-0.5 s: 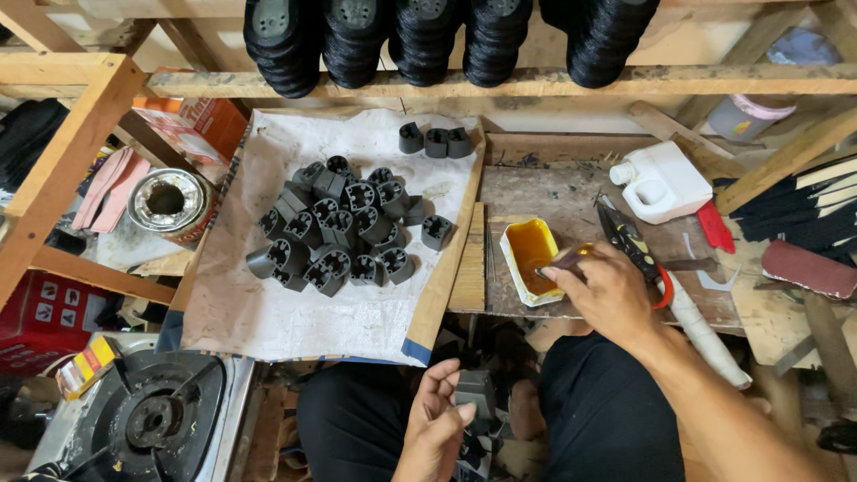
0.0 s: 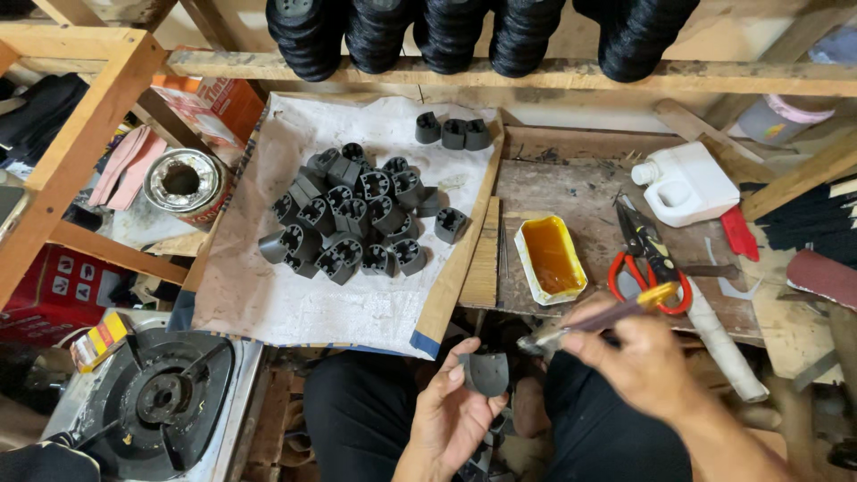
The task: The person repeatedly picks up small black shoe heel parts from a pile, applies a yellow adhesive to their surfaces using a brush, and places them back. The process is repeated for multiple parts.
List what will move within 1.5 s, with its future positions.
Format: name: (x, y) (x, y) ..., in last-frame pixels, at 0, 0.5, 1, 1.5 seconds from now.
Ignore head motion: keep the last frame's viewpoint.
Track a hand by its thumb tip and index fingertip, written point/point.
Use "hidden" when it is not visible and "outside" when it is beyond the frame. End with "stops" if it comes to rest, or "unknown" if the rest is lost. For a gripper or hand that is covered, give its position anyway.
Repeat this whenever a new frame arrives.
glue brush with brown and yellow handle: (599, 319) (569, 367) (577, 366) (598, 352)
left hand: (459, 368)/(475, 341) (464, 372)/(475, 340) (477, 381)/(455, 342) (459, 371)/(458, 340)
right hand: (568, 339)/(566, 329) (536, 380)/(542, 356) (541, 389)/(542, 375) (554, 366)/(551, 350)

